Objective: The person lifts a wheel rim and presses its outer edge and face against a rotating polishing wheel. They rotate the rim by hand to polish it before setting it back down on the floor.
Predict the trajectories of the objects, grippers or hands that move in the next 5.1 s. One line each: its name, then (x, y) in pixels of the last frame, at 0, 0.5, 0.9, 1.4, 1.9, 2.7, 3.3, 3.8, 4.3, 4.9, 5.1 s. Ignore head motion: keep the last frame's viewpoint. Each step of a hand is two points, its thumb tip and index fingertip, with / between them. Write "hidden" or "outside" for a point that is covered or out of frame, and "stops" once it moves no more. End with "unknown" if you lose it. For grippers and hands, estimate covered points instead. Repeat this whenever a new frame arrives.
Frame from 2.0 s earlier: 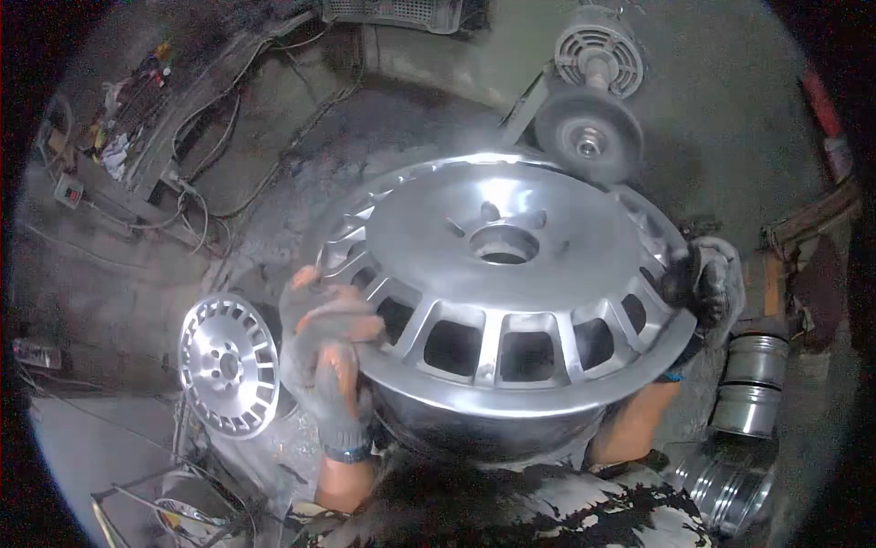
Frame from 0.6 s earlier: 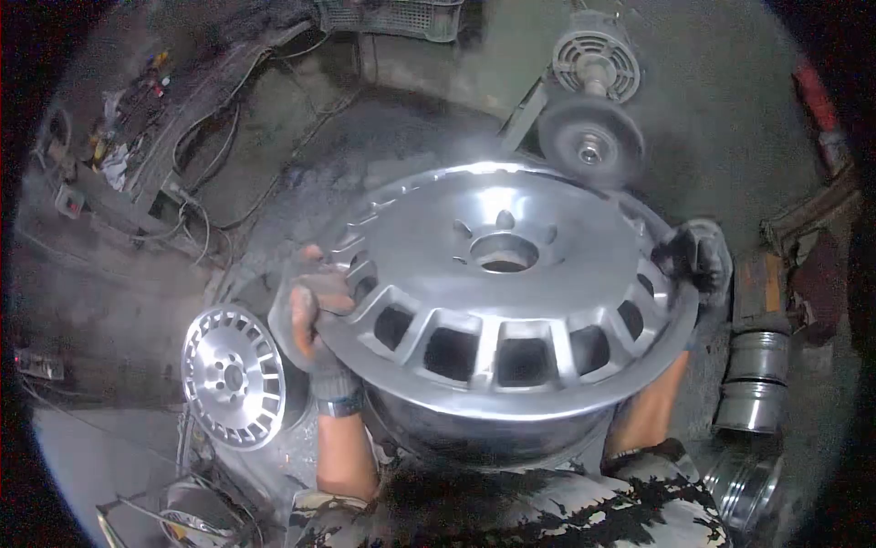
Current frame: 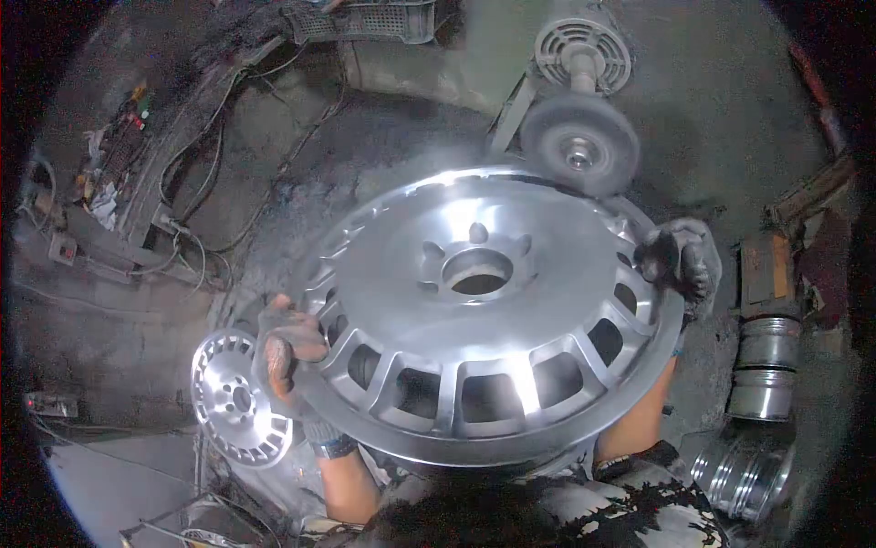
silver alloy wheel rim: (478, 299) (498, 309) (495, 310) (482, 309) (457, 335) (445, 330) (478, 331) (494, 307) (494, 341) (474, 384) (472, 371)
left hand: (277, 357)/(317, 345) (277, 359)/(314, 346) (283, 366)/(317, 350) (289, 362)/(311, 345) (306, 376)/(330, 359) (308, 367)/(300, 330) (278, 333)/(298, 301) (285, 350)/(307, 331) (292, 345)/(298, 312) (272, 352)/(287, 324) (278, 348)/(288, 322)
right hand: (660, 277)/(650, 274) (660, 320)/(649, 313) (658, 326)/(647, 318) (653, 235)/(640, 231) (662, 270)/(648, 264) (641, 285)/(633, 276) (683, 346)/(672, 320) (663, 318)/(653, 294) (679, 364)/(669, 329) (683, 376)/(662, 337) (670, 373)/(655, 335)

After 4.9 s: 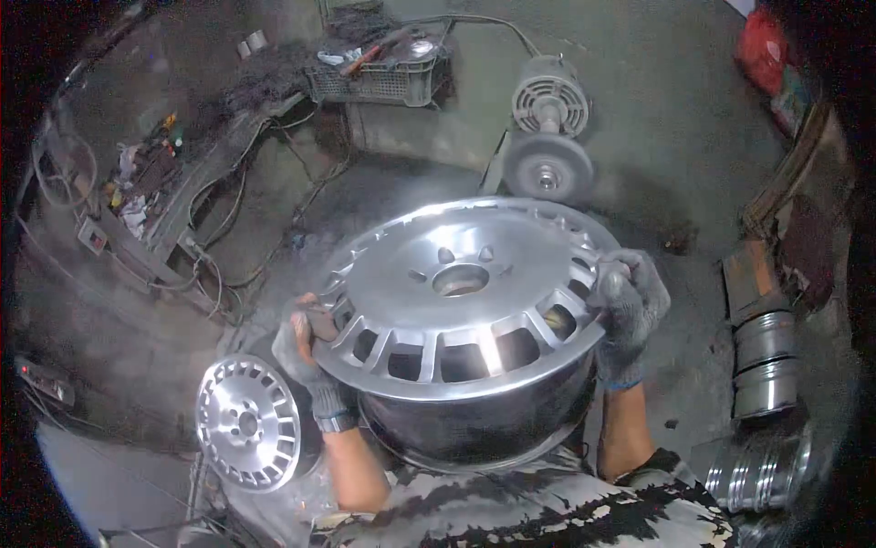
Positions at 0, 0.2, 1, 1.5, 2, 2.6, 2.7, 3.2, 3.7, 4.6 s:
silver alloy wheel rim: (463, 315) (461, 309) (457, 286) (455, 307) stops
left hand: (299, 318)/(313, 301) (303, 319)/(313, 304) (294, 323)/(309, 307) (298, 319)/(311, 310) (299, 316)/(323, 318) (297, 317)/(326, 322) (298, 318)/(321, 317) (298, 320)/(312, 306) (298, 318)/(309, 300) (298, 321)/(320, 314)
right hand: (619, 270)/(605, 264) (610, 275)/(601, 267) (598, 228)/(589, 224) (583, 158)/(591, 145) (587, 165)/(593, 151) (586, 172)/(590, 154) (584, 170)/(586, 152) (631, 172)/(616, 162) (600, 176)/(604, 162) (594, 174)/(595, 169)

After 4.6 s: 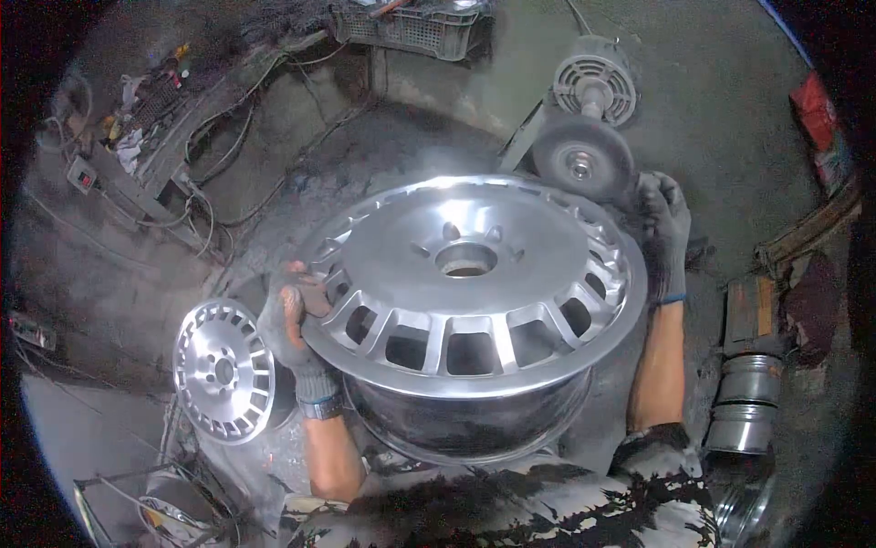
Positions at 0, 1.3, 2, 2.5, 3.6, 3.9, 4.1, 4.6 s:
silver alloy wheel rim: (468, 299) (473, 283) (487, 292) (499, 297) (504, 284) (494, 283) (484, 288) (474, 307)
left hand: (285, 293)/(311, 285) (273, 312)/(290, 275) (282, 301)/(292, 268) (286, 301)/(315, 308) (304, 288)/(332, 281) (331, 321)/(347, 305) (352, 328)/(353, 312) (413, 315)/(399, 317)
right hand: (644, 185)/(645, 178) (645, 220)/(630, 225) (645, 203)/(621, 199) (642, 205)/(622, 204) (674, 236)/(641, 224) (656, 214)/(630, 211) (647, 207)/(624, 209) (646, 208)/(624, 205)

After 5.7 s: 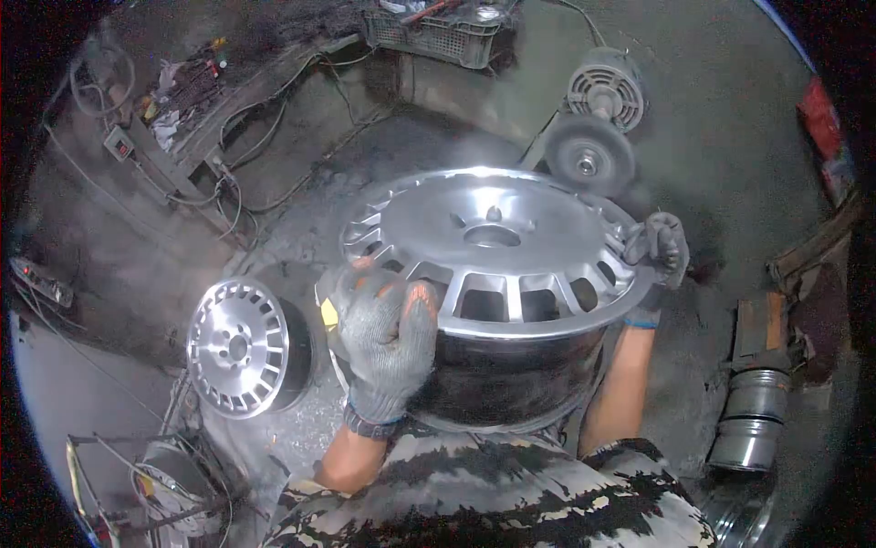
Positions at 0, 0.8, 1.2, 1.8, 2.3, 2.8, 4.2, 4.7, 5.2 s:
silver alloy wheel rim: (491, 281) (487, 291) (505, 291) (499, 274) (499, 276) (500, 278) (491, 282) (490, 285) (509, 289)
left hand: (424, 294)/(426, 296) (416, 312)/(421, 319) (359, 302)/(376, 297) (356, 290)/(363, 284) (363, 312)/(376, 306) (366, 319)/(381, 320) (331, 272)/(353, 269) (363, 296)/(376, 285) (443, 351)/(441, 343)
right hand: (666, 224)/(649, 219) (660, 216)/(643, 212) (684, 269)/(673, 258) (666, 239)/(655, 231) (677, 265)/(667, 252) (677, 270)/(670, 258) (671, 238)/(654, 229) (666, 228)/(651, 220) (692, 268)/(678, 256)

